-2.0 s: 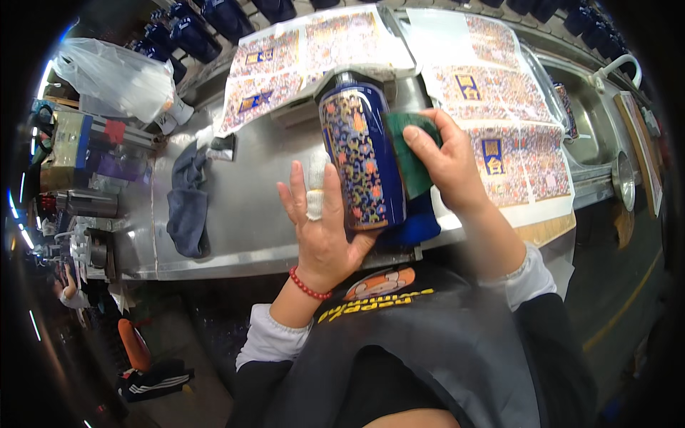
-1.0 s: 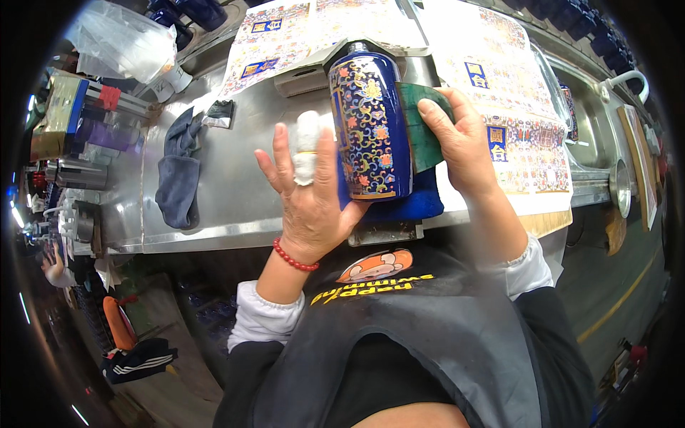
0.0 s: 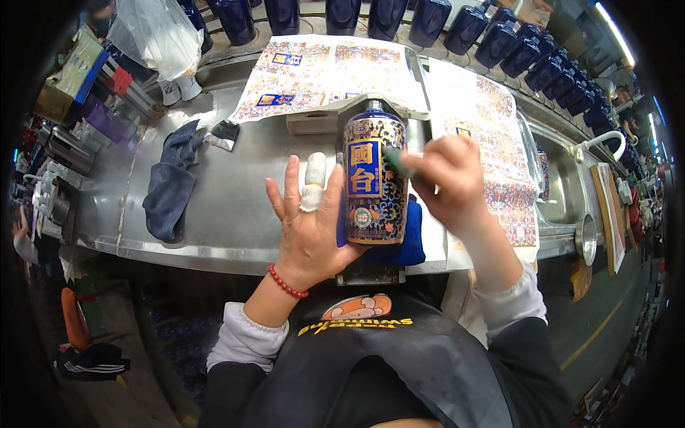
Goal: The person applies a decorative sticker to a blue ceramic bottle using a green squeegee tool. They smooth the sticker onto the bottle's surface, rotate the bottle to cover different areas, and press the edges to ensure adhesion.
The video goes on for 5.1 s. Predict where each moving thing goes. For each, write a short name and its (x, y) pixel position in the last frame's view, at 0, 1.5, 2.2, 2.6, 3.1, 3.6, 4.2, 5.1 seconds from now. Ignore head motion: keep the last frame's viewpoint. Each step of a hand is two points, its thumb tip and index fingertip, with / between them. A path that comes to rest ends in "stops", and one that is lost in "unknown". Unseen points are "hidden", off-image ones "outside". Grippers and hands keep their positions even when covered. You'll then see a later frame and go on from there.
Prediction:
green squeegee: (397, 163) (394, 178) (381, 173) (403, 275) (387, 291) (432, 244) (401, 228) (404, 196)
left hand: (374, 235)/(348, 172) (372, 249)/(340, 183) (377, 249)/(337, 180) (375, 248)/(337, 173) (375, 244)/(338, 175) (374, 247)/(341, 177) (380, 243)/(338, 172) (390, 240)/(341, 174)
right hand: (407, 184)/(400, 169) (409, 185)/(405, 176) (394, 188)/(397, 174) (408, 275)/(406, 268) (405, 284)/(393, 280) (422, 247)/(427, 235) (402, 214)/(402, 189) (408, 180)/(405, 145)

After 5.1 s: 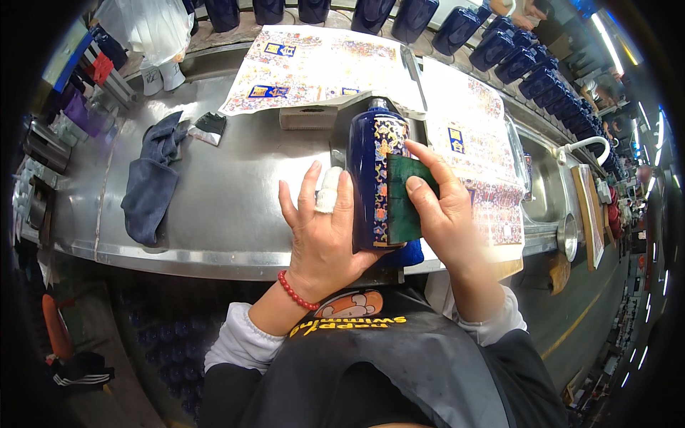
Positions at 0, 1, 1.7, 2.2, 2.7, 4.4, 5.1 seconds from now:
green squeegee: (408, 198) (410, 151) (434, 151) (427, 188) (427, 190) hidden (422, 200)
left hand: (391, 241)/(342, 174) (391, 247)/(348, 178) (375, 251)/(346, 179) (338, 163)/(364, 125) (344, 156)/(365, 123) (359, 123)/(350, 125) (359, 122)/(350, 126)
right hand: (413, 183)/(410, 147) (410, 129)/(402, 109) (435, 131)/(430, 116) (430, 173)/(425, 153) (433, 178)/(429, 156) unknown

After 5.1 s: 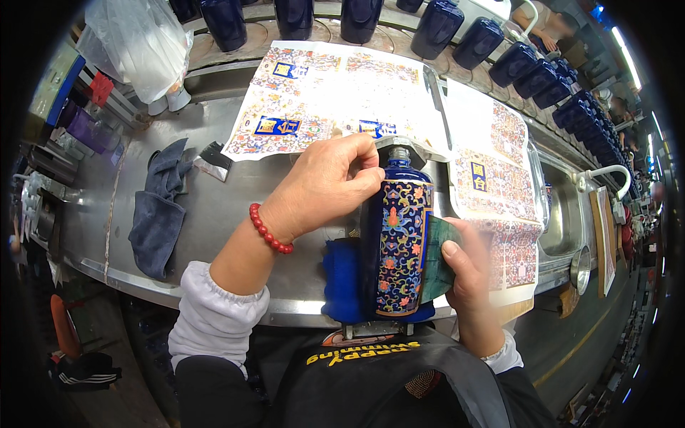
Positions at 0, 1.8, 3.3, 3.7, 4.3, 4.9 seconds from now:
blue ceramic bottle: (396, 238) (397, 238) (388, 226) (376, 230) (335, 236) (337, 240)
green squeegee: (439, 257) (438, 257) (376, 291) (472, 254) hidden hidden
left hand: (378, 174)/(367, 176) (376, 176)/(364, 176) (386, 309)/(354, 246) (377, 306)/(335, 238) (336, 299)/(297, 241) (336, 301)/(306, 251)
right hand: (445, 244)/(438, 222) (444, 243)/(438, 221) (405, 291)/(402, 282) (482, 262)/(480, 244) (529, 237)/(526, 240) (522, 130)/(522, 118)

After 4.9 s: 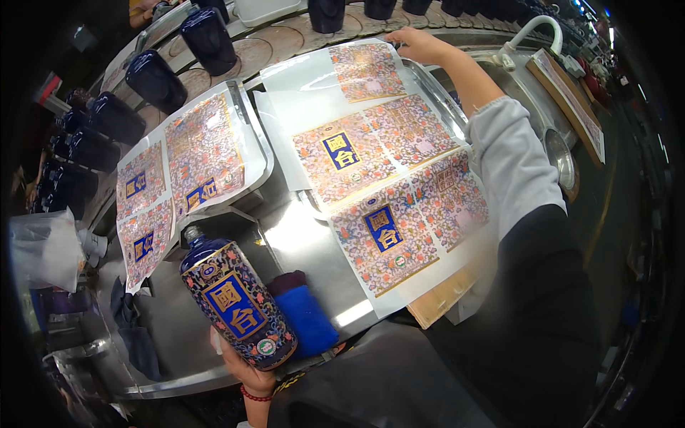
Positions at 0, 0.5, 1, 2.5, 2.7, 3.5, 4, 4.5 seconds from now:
blue ceramic bottle: (237, 301) (245, 305) (245, 301) (251, 292) (260, 290) (243, 287) (246, 279) (247, 290)
floral patterned sticker: (366, 71) (366, 67) (378, 67) (476, 94) (480, 102) (453, 95) (411, 88) (205, 361)
left hand: (258, 352)/(220, 322) (270, 351)/(226, 324) (271, 352)/(228, 320) (272, 340)/(230, 312) (290, 326)/(228, 303) (293, 326)/(226, 304) (287, 331)/(226, 308) (293, 338)/(228, 314)
right hand: (391, 51)/(386, 38) (374, 49)/(387, 44) (386, 45)/(397, 45) (471, 105)/(472, 95) (462, 104)/(458, 91) unknown

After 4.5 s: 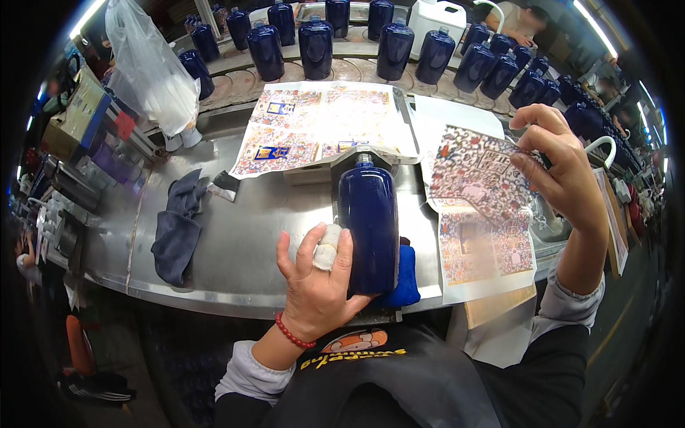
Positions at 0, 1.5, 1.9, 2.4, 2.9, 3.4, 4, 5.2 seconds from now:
blue ceramic bottle: (368, 227) (370, 226) (370, 226) (370, 226) (376, 227) (383, 225) stops
green squeegee: hidden (421, 180) (415, 177) (433, 226) (430, 239) (433, 246) (435, 239) (434, 239)
floral patterned sticker: (482, 173) (380, 234) (377, 232) (379, 235) (388, 232) (387, 220) stops
left hand: (374, 289)/(343, 237) (340, 217)/(335, 218) (346, 191)/(339, 200) (331, 196)/(323, 174) (381, 305)/(332, 227) (387, 269)/(368, 204) (394, 245)/(358, 181) (390, 251)/(364, 191)
right hand: (518, 160)/(532, 156) (392, 184)/(407, 189) (385, 180)/(400, 187) (405, 195)/(405, 201) (411, 209)/(402, 195) (418, 212)/(408, 201) (417, 207)/(408, 193) (416, 207)/(408, 193)

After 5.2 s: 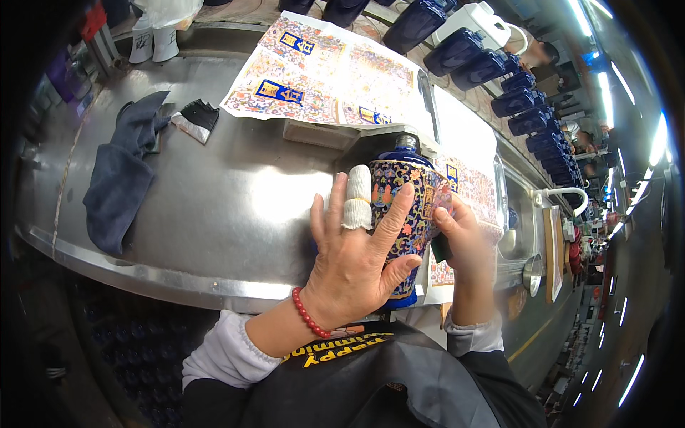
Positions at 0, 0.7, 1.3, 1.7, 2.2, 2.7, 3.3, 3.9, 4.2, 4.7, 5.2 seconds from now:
right hand: (433, 210)/(422, 189) (433, 212)/(421, 191) (436, 210)/(418, 195) (440, 247)/(419, 197) (417, 262)/(425, 193) (419, 262)/(426, 192) stops

